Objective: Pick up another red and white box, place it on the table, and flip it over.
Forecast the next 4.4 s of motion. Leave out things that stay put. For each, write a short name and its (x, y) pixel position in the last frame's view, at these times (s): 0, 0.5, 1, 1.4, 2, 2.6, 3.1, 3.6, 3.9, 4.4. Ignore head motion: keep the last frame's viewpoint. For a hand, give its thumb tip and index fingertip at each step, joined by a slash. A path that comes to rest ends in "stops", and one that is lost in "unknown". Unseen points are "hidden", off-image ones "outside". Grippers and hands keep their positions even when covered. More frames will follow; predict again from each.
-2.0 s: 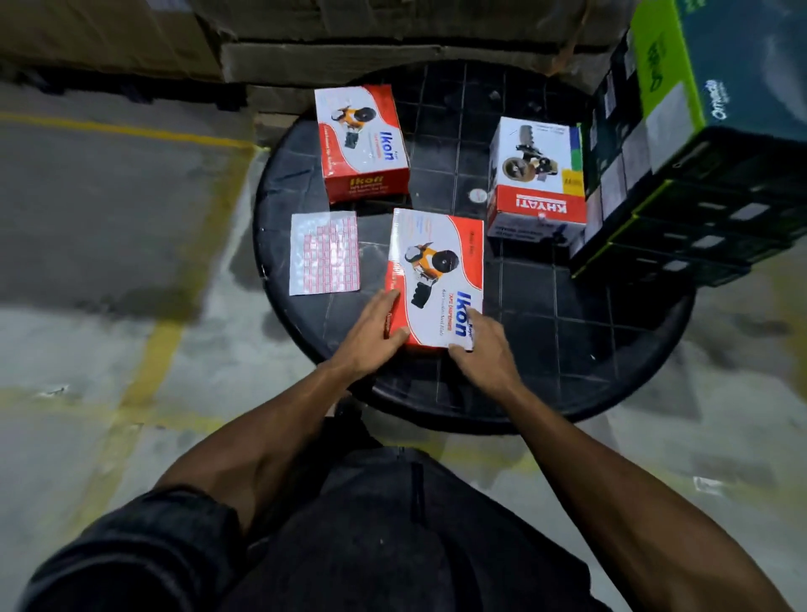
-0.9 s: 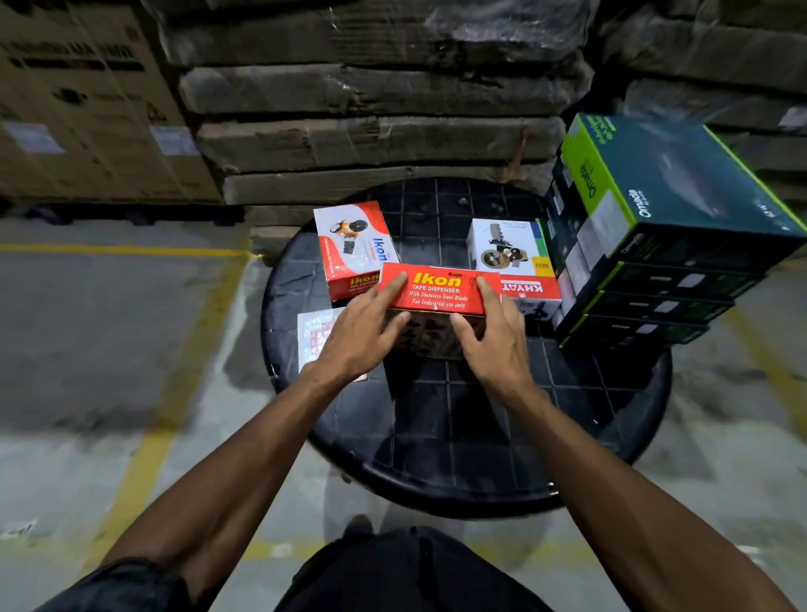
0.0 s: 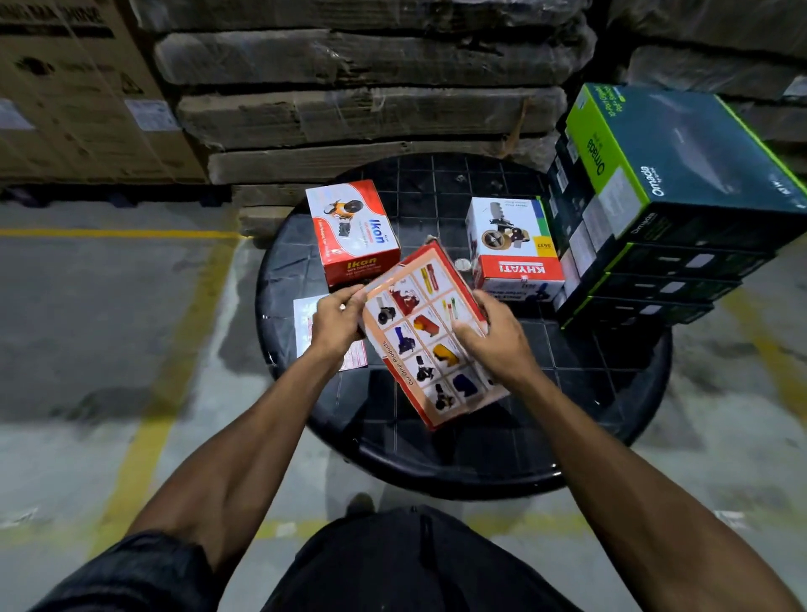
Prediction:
red and white Ikon tape dispenser box: (431, 334) (405, 324) (410, 316) (415, 315) (449, 285) (444, 311) (425, 277) (457, 342) (460, 352) (464, 349)
left hand: (361, 292)/(367, 291) (325, 313)/(336, 326) (335, 307)/(347, 319) (374, 273)/(340, 274) (418, 314)/(400, 259) (420, 339)/(405, 285) (395, 299)/(397, 309) (430, 381)/(430, 400) (399, 389)/(381, 393) (330, 368)/(318, 364)
right hand: (452, 323)/(464, 296) (462, 312)/(473, 298) (471, 293)/(475, 294) (466, 375)/(483, 348) (462, 312)/(500, 276) (469, 326)/(488, 301) (466, 333)/(485, 316) (468, 364)/(491, 365) (474, 384)/(494, 369) (420, 370)/(424, 347)

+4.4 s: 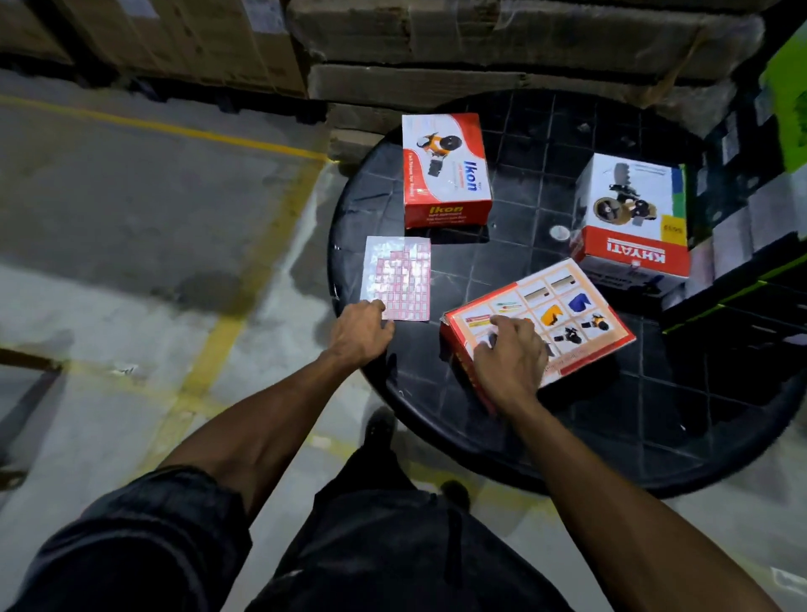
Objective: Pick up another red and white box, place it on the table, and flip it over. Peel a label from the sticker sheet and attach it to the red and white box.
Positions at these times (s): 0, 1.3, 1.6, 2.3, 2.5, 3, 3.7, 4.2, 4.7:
red and white Ikon tape dispenser box: (540, 331) (534, 308) (534, 308) (534, 308) (534, 308) (532, 329) (518, 332) (509, 309) (501, 284)
small red-bordered sticker label: hidden hidden hidden (407, 241) (451, 255) hidden hidden hidden hidden
left hand: (391, 316)/(379, 308) (376, 290)/(375, 255) (375, 290)/(376, 257) (378, 293)/(374, 259) (377, 291)/(378, 264) (446, 341)/(471, 299) (460, 376)/(459, 341) (466, 346)/(460, 319) (470, 281)/(454, 264)
right hand: (485, 342)/(495, 318) (392, 264)/(393, 263) (390, 257)/(394, 257) (413, 238)/(411, 241) (455, 256)/(453, 256) (533, 353)/(543, 331) (521, 411)/(544, 350) (525, 369)/(547, 317) (529, 308)/(562, 268)

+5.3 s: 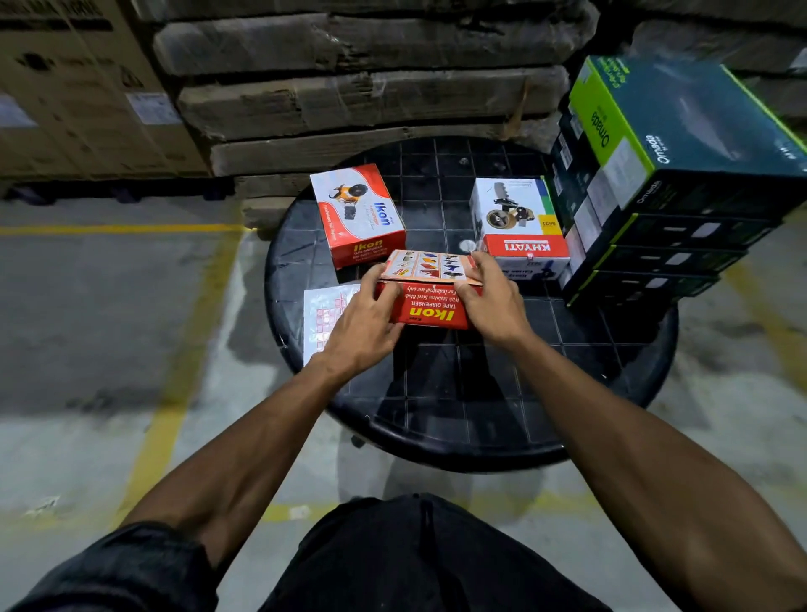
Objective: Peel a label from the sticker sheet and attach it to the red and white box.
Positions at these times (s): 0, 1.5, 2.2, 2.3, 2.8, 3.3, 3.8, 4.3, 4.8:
left hand: (401, 325)/(399, 287) (401, 325)/(407, 280) (403, 320)/(417, 276) stops
right hand: (459, 279)/(474, 251) (448, 307)/(455, 270) (444, 286)/(447, 278) (445, 285)/(446, 276) (440, 279)/(445, 275) (438, 279)/(444, 273) (439, 278)/(444, 274) (453, 274)/(445, 258) (438, 277)/(441, 279)

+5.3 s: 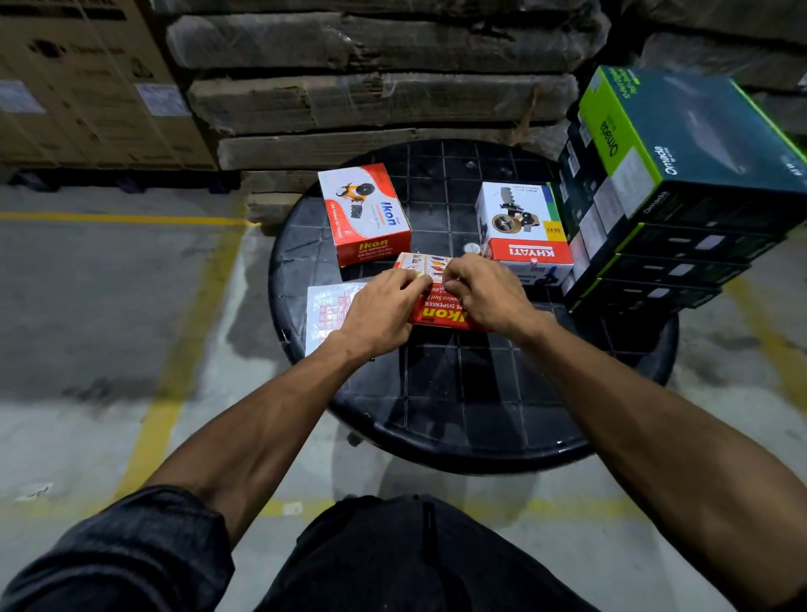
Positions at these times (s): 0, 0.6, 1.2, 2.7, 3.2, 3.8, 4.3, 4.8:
left hand: (408, 322)/(422, 284) (407, 320)/(420, 285) (409, 320)/(423, 282) (407, 325)/(421, 288) (407, 346)/(420, 314) (405, 357)/(418, 321) (406, 352)/(416, 314) (404, 350)/(421, 310)
right hand: (442, 283)/(447, 285) (443, 277)/(449, 284) (441, 275)/(449, 278) (440, 278)/(445, 282) (447, 315)/(450, 308) (444, 312)/(449, 309) (461, 294)/(466, 290) (467, 306)/(462, 317)

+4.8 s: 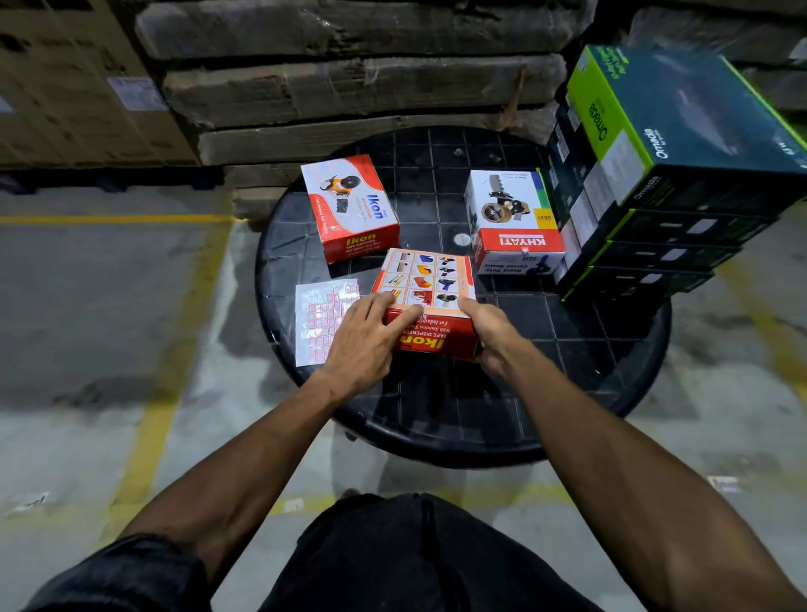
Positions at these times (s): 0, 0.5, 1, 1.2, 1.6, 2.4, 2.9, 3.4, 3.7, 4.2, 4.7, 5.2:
small red-bordered sticker label: (421, 315) (420, 320) (419, 320) (420, 320) (420, 323) (422, 329) (420, 332) (418, 334) (417, 336) (421, 334) (426, 333) hidden
left hand: (395, 348)/(410, 307) (394, 353)/(409, 311) (390, 353)/(401, 313) (415, 337)/(397, 300) (418, 315)/(399, 301) (416, 328)/(400, 311) (423, 332)/(391, 314) (424, 336)/(405, 315) (400, 323)/(393, 302) (420, 329)/(409, 308) (418, 335)/(415, 314) (426, 346)/(403, 315)
right hand: (457, 301)/(453, 312) (458, 306)/(459, 315) (459, 306)/(457, 315) (459, 304)/(456, 314) (459, 307)/(456, 317) (460, 312)/(459, 320) (458, 320)/(461, 322) (460, 323)/(461, 324) (459, 322)/(458, 327) (461, 316)/(459, 323) (467, 318)/(464, 325) (462, 329)/(468, 328)

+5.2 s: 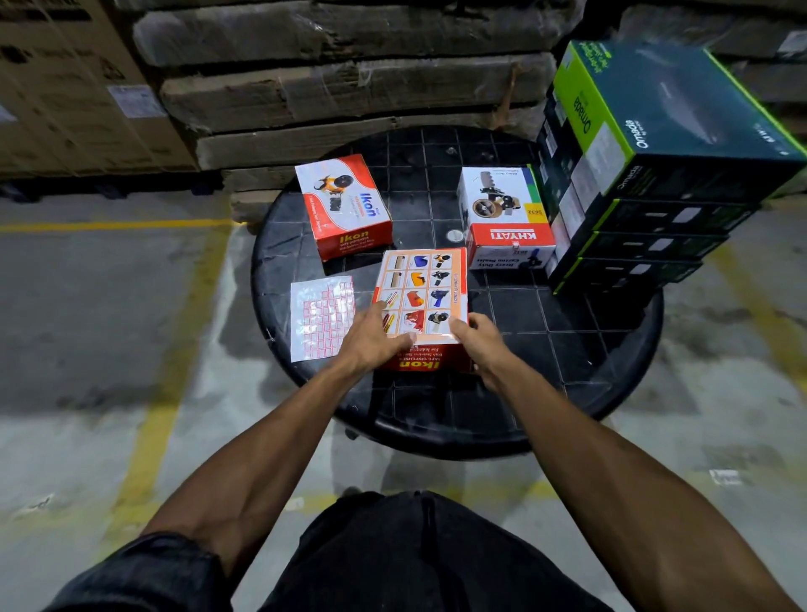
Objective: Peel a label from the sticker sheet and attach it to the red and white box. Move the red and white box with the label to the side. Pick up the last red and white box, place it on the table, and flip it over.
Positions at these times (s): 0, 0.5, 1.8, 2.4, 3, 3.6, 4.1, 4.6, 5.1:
red and white Ikon tape dispenser box: (421, 305) (426, 312) (430, 300) (454, 328) (444, 251) (503, 187) (509, 183) stops
left hand: (416, 337)/(394, 308) (405, 354)/(399, 326) (443, 357)/(456, 314) (428, 391)/(409, 332) (437, 309)/(412, 271) (474, 221)/(476, 193) (465, 224)/(469, 199) (343, 277)/(334, 260) (326, 242)/(309, 202)
right hand: (452, 320)/(459, 320) (459, 334)/(460, 334) (459, 285)/(461, 304) (477, 361)/(482, 347) (474, 293)/(488, 265) (506, 226)/(523, 197) (523, 228)/(531, 204) (426, 272)/(431, 258) (361, 225)/(371, 201)

